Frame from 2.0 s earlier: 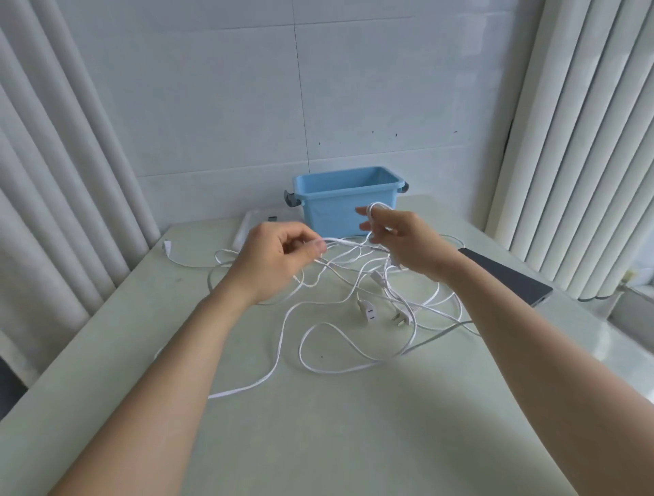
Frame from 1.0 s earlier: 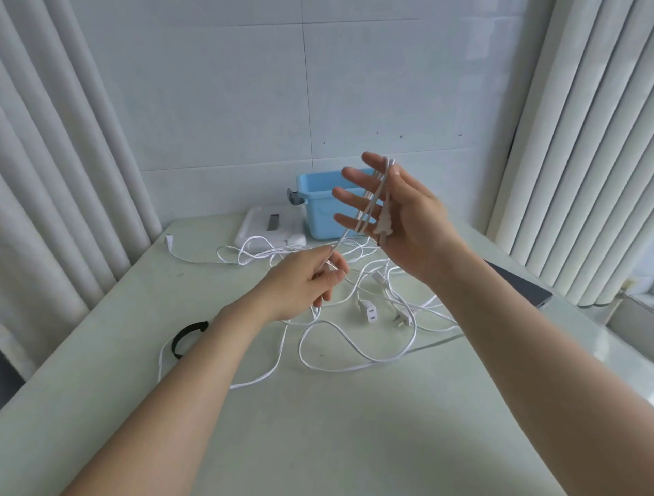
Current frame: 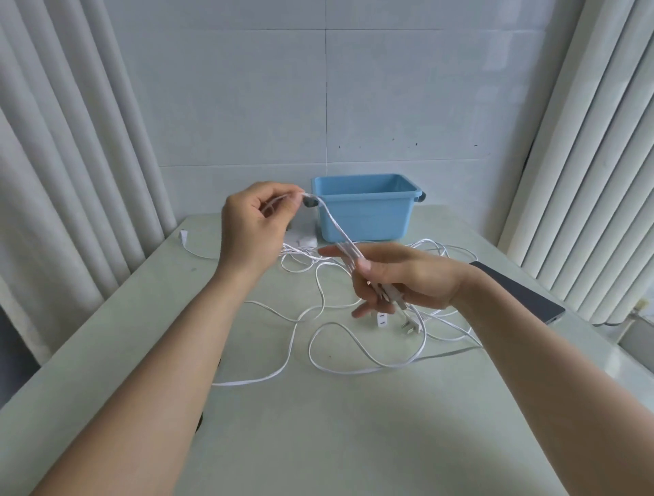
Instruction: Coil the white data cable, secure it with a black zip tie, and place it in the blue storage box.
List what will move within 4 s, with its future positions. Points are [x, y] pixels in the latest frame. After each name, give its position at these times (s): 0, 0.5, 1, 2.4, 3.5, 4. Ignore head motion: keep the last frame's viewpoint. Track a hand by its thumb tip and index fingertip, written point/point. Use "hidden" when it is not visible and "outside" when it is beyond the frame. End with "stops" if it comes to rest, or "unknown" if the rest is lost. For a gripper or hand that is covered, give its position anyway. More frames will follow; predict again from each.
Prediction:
white cable with plug: [353, 251] [403, 214] [396, 216] [450, 215] [362, 243] [455, 221]
left hand: [299, 197]/[304, 196] [373, 276]/[381, 284] [360, 255]/[348, 260] [260, 205]/[260, 206] [292, 228]/[295, 235] [393, 294]/[381, 302]
right hand: [350, 268]/[323, 255] [409, 180]/[374, 190] [378, 230]/[378, 223] [486, 198]/[481, 197] [391, 204]/[400, 232] [455, 170]/[433, 189]

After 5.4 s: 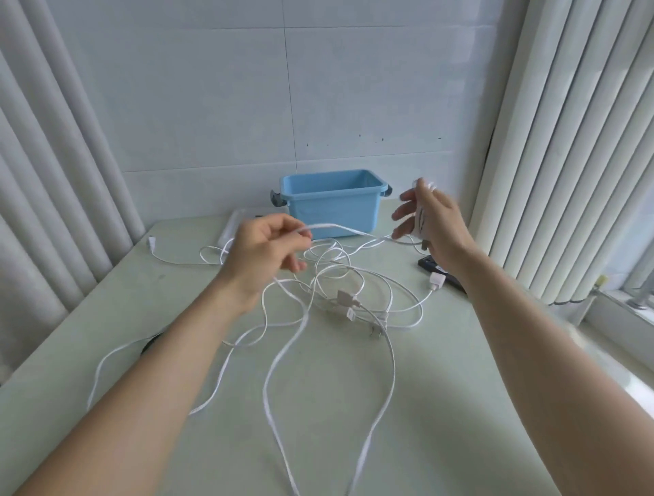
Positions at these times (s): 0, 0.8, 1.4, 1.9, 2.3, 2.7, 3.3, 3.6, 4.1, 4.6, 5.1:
white cable with plug: [420, 220] [334, 212] [356, 242] [294, 237] [413, 188] [421, 220] [310, 274] [306, 292] [406, 168] [421, 226] [332, 277]
left hand: [312, 249]/[312, 246] [255, 247]/[255, 254] [329, 252]/[329, 262] [284, 231]/[295, 248] [363, 314]/[362, 307] [327, 282]/[321, 283] [210, 177]/[211, 183] [254, 209]/[259, 210] [318, 277]/[317, 275] [317, 239]/[321, 250] [235, 185]/[249, 203]
right hand: [421, 179]/[403, 202] [363, 180]/[375, 209] [350, 206]/[347, 240] [314, 200]/[320, 232] [436, 150]/[408, 161] [420, 183]/[410, 201] [311, 251]/[324, 283] [311, 259]/[347, 277] [431, 142]/[429, 162] [425, 185]/[414, 209] [315, 240]/[325, 292]

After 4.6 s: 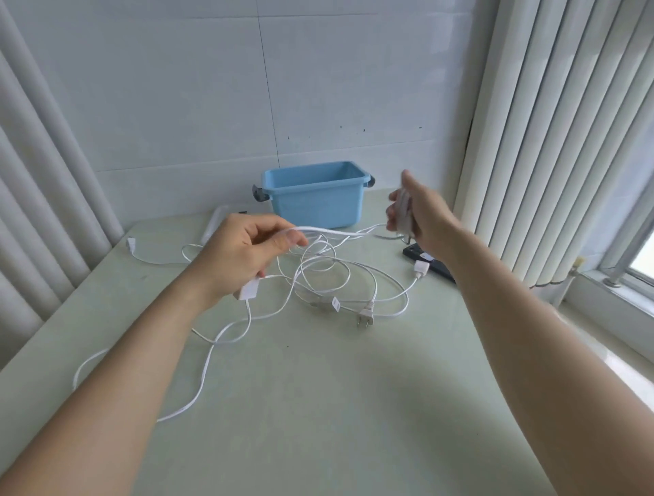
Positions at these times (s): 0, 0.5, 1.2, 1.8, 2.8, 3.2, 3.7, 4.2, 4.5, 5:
white cable with plug: [403, 215] [316, 269] [326, 199] [305, 257] [288, 288] [286, 291] [256, 355] [279, 344] [288, 331] [319, 299]
black strap tie: [138, 351] [138, 351] [138, 351] [138, 351] [138, 351] [138, 351] [138, 351] [148, 361] [155, 332] [301, 304]
left hand: [298, 232]/[303, 243] [212, 179]/[227, 197] [309, 271]/[311, 274] [290, 255]/[292, 254] [306, 246]/[298, 242] [293, 235]/[288, 269] [243, 300]/[247, 323] [139, 378]/[159, 358] [158, 334]/[164, 340] [295, 306]/[309, 316]
right hand: [406, 174]/[396, 198] [297, 232]/[310, 285] [338, 168]/[337, 188] [297, 218]/[280, 269] [288, 277]/[302, 284] [275, 280]/[276, 288] [264, 327]/[258, 349] [284, 317]/[281, 343] [294, 313]/[287, 331] [325, 282]/[313, 296]

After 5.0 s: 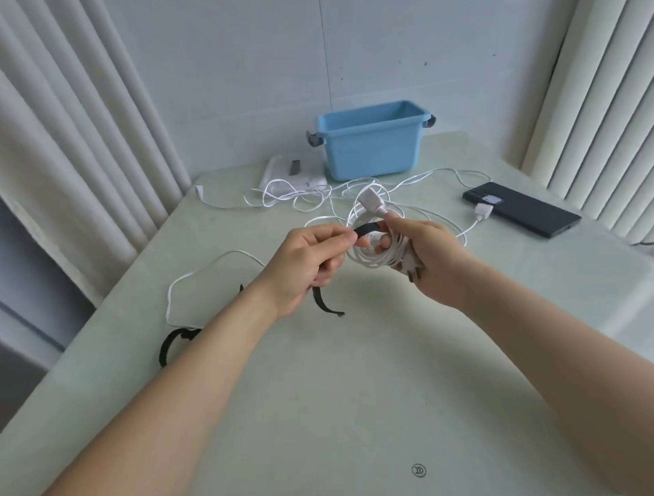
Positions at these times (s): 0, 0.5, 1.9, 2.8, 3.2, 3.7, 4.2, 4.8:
white cable with plug: [375, 235] [362, 259] [347, 254] [339, 267] [337, 268] [335, 271] [341, 271] [353, 267]
black strap tie: [360, 232] [362, 246] hidden [355, 254] [355, 251] [354, 249] [345, 251] [319, 263]
left hand: [354, 235]/[367, 245] [354, 249]/[360, 261] [348, 252]/[357, 245] [341, 248]/[354, 257] [342, 253]/[352, 260] [334, 250]/[349, 252] [336, 241]/[353, 251] [339, 247]/[357, 247]
right hand: [381, 218]/[369, 232] [369, 220]/[354, 263] [355, 239]/[339, 250] [358, 244]/[366, 258] [358, 242]/[366, 245] [370, 234]/[380, 241] [352, 246]/[355, 253] [352, 247]/[352, 251]

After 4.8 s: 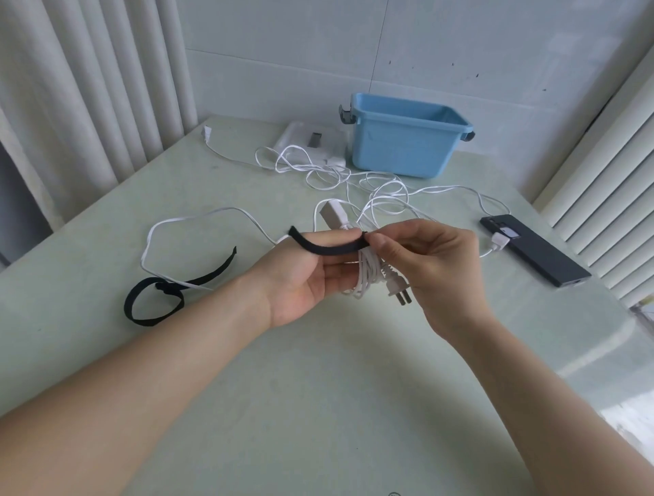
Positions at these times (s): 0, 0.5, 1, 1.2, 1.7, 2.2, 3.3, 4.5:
white cable with plug: [368, 261] [373, 259] [377, 257] [378, 255] [355, 262] [358, 258] [362, 262] [428, 161]
black strap tie: [332, 246] [362, 237] [372, 233] [375, 232] [364, 242] [373, 242] [359, 242] [456, 146]
left hand: [358, 235]/[374, 240] [356, 249]/[375, 249] [355, 241]/[376, 240] [354, 238]/[367, 239] [362, 246]/[347, 243] [368, 241]/[375, 243] [357, 227]/[365, 242] [415, 111]/[409, 136]
right hand: [374, 239]/[374, 243] [381, 235]/[376, 228] [380, 240]/[381, 222] [377, 240]/[384, 225] [363, 255]/[366, 234] [364, 261]/[370, 232] [373, 250]/[372, 231] [439, 152]/[438, 168]

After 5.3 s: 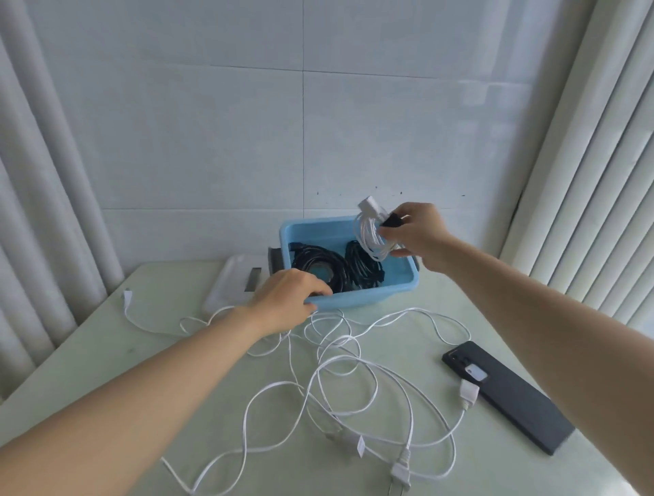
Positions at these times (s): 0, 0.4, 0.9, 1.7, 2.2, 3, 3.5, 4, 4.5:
white cable with plug: [374, 231] [344, 257] [341, 262] [349, 252] [349, 252] [349, 252] [349, 252] [349, 252] hidden
black strap tie: [391, 221] [353, 269] [350, 262] hidden hidden hidden hidden hidden hidden
white cable with plug: [337, 373] [337, 373] [337, 373] [337, 373] [337, 373] [330, 371] [328, 406] [354, 424] [347, 452]
left hand: [314, 301]/[332, 291] [311, 305]/[329, 292] [307, 296]/[324, 283] [304, 290]/[315, 260] [317, 383]/[326, 377] [196, 429]/[215, 403] [282, 478]/[268, 414] outside outside
right hand: [381, 235]/[386, 228] [362, 272]/[358, 265] [342, 270]/[339, 249] [357, 262]/[352, 253] [355, 399]/[350, 387] [459, 431]/[441, 377] outside [463, 414]/[465, 377] [410, 456]/[404, 462]

